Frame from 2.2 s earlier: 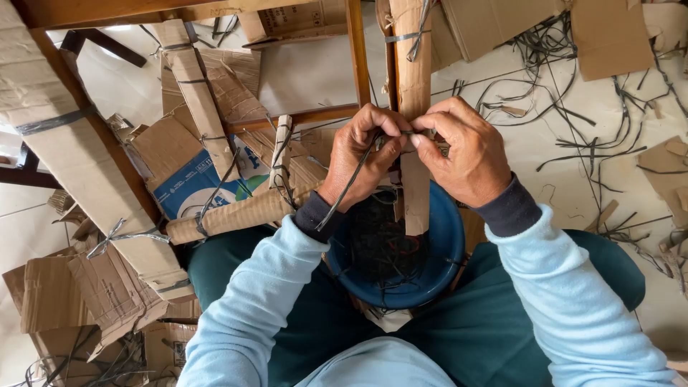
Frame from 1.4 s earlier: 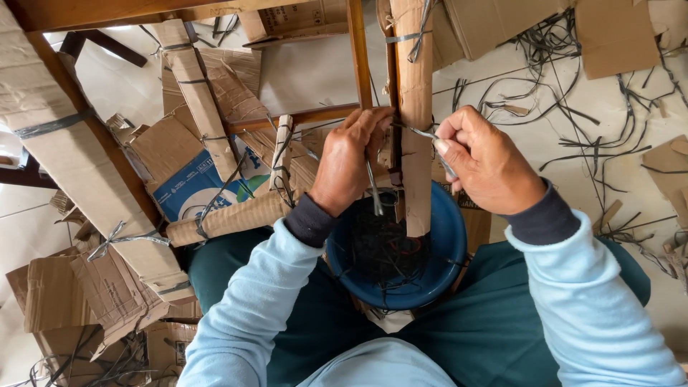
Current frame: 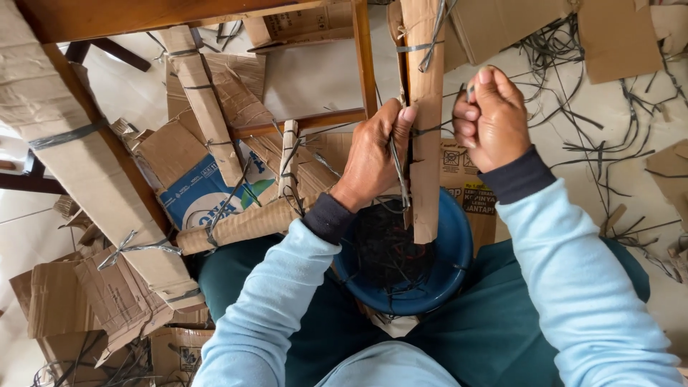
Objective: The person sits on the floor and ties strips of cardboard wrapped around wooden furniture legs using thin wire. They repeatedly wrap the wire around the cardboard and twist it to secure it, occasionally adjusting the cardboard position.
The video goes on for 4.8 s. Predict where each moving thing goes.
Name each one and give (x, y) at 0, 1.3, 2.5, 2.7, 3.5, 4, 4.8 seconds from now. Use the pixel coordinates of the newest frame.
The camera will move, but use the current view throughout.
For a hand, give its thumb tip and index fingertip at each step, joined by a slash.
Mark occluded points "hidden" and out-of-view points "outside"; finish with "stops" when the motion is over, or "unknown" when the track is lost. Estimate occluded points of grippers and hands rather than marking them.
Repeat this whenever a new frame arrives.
long gray plastic tie: (421, 130) (411, 135) (421, 129) (420, 129) (420, 142) stops
left hand: (411, 113)/(391, 136) (395, 134)/(401, 103) (414, 127)/(418, 126) (418, 128)/(420, 124) (413, 139)/(408, 117) (410, 144)/(401, 108) (405, 145)/(395, 108)
right hand: (479, 70)/(475, 97) (421, 137)/(420, 149) (439, 125)/(440, 118) (436, 129)/(434, 129) (425, 148)/(424, 145) (408, 165)/(418, 143) (423, 129)/(422, 143)

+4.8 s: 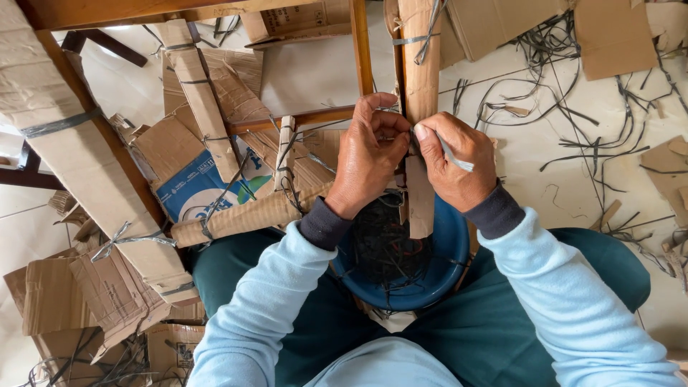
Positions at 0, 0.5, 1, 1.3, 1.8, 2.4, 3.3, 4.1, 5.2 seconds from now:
long gray plastic tie: (414, 135) (415, 132) (413, 130) (413, 128) (419, 126) (421, 126) (420, 125) (427, 123) (430, 125)
left hand: (403, 138)/(393, 101) (399, 140)/(386, 114) (399, 138)/(395, 120) (395, 145)/(383, 130) (397, 145)/(404, 136) (413, 139)/(413, 139) (407, 130)/(408, 134) (416, 137)/(410, 142) (410, 117)/(414, 142)
right hand: (422, 122)/(420, 137) (447, 106)/(440, 127) (453, 99)/(440, 121) (452, 93)/(441, 116) (472, 90)/(460, 110) (472, 87)/(458, 108) (463, 102)/(461, 113) (472, 112)/(452, 86) (485, 89)/(498, 128)

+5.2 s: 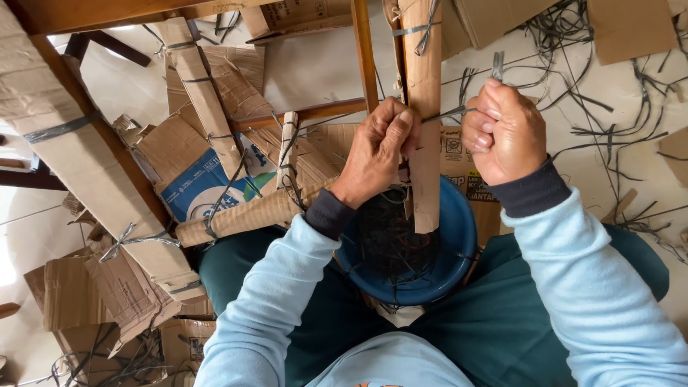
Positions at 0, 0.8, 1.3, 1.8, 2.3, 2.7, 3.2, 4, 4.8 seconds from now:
short gray plastic tie: hidden hidden hidden hidden hidden (448, 202) (435, 213) (431, 218) (444, 204)
left hand: (408, 110)/(414, 136) (434, 210)/(418, 228) (431, 198)/(410, 188) (428, 198)/(414, 192) (427, 200)/(410, 195) (424, 210)/(415, 196) (427, 224)/(425, 226) (414, 226)/(410, 228) (432, 219)/(444, 211)
right hand: (487, 79)/(501, 119) (474, 151)/(465, 158) (426, 195)/(433, 187) (437, 170)/(433, 182) (417, 247)/(429, 241) (445, 206)/(442, 207) (431, 202)/(426, 208) (452, 215)/(450, 220) (468, 200)/(449, 184)

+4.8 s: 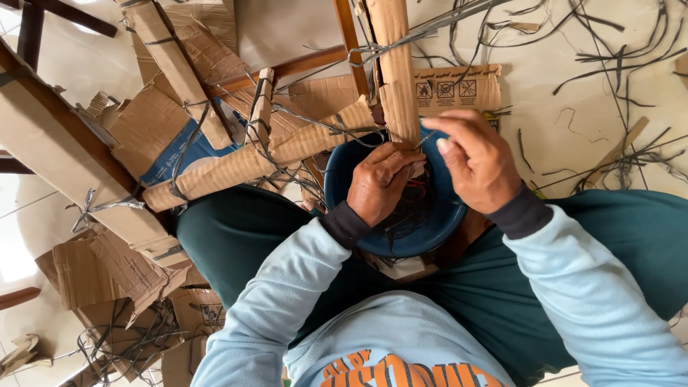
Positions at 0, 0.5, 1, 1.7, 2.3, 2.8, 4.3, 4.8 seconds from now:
short gray plastic tie: (424, 141) (419, 152) (403, 147) (407, 154) (408, 150) (412, 149) (414, 140) (420, 153)
left hand: (414, 160)/(425, 150) (403, 149)/(407, 143) (397, 147)/(395, 126) (395, 143)/(394, 113) (412, 165)/(404, 163) (400, 160)/(402, 165) (405, 147)/(409, 154) (416, 153)/(418, 145)
right hand: (447, 132)/(426, 117) (434, 150)/(437, 162) (411, 155)/(406, 144) (416, 157)/(415, 163) (414, 153)/(417, 157) (432, 138)/(438, 143) (438, 110)/(434, 127) (427, 154)/(432, 169)

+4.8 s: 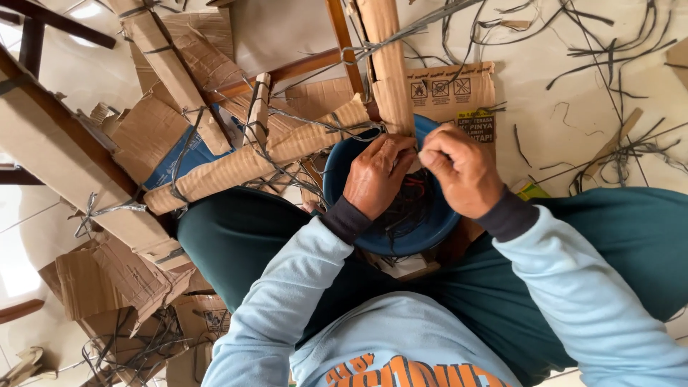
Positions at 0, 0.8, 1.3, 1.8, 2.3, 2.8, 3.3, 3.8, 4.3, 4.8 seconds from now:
short gray plastic tie: (416, 149) (415, 150) (403, 134) (404, 138) (405, 140) (406, 132) (405, 134) (399, 142) stops
left hand: (412, 150)/(413, 142) (403, 145)/(415, 140) (399, 142)/(391, 134) (392, 145)/(390, 129) (402, 153)/(403, 129) (398, 149)/(401, 130) (399, 149)/(398, 134) (379, 137)/(379, 126) (403, 160)/(404, 154) (402, 154)/(403, 152)
right hand: (422, 149)/(428, 165) (419, 136)/(418, 143) (416, 148)/(416, 141) (408, 148)/(408, 155) (406, 145)/(412, 149) (424, 135)/(414, 143) (412, 144)/(410, 141) (421, 146)/(413, 150) (411, 144)/(413, 148) (410, 143)/(410, 145)

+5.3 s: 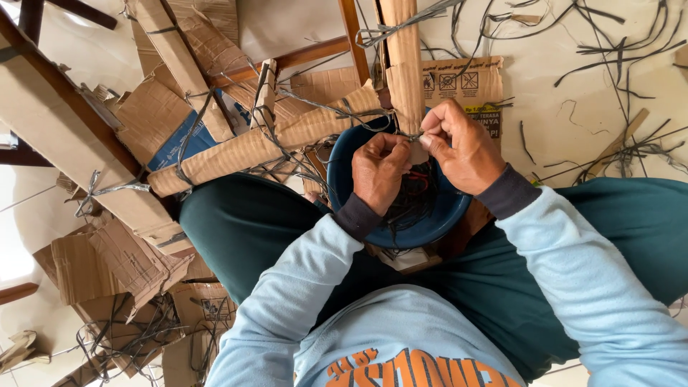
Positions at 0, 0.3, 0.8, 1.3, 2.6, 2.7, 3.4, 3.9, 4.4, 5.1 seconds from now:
blue plastic basin of ties: (400, 181) (400, 181) (400, 181) (400, 181) (400, 181) (400, 181) (442, 140) (515, 81) (485, 66) (485, 66)
left hand: (404, 143)/(409, 141) (395, 141)/(401, 140) (397, 144)/(404, 142) (398, 144)/(405, 144) (394, 148)/(399, 154) (393, 146)/(398, 152) (384, 151)/(385, 159) (256, 175)/(264, 168) (123, 142)/(58, 155) (49, 128)/(17, 143)
right hand: (425, 134)/(427, 123) (432, 131)/(429, 127) (423, 141)/(431, 142) (427, 133)/(434, 139) (432, 97)/(422, 71) (452, 87)/(455, 56) (498, 113)/(514, 123) (568, 113)/(558, 141) outside outside

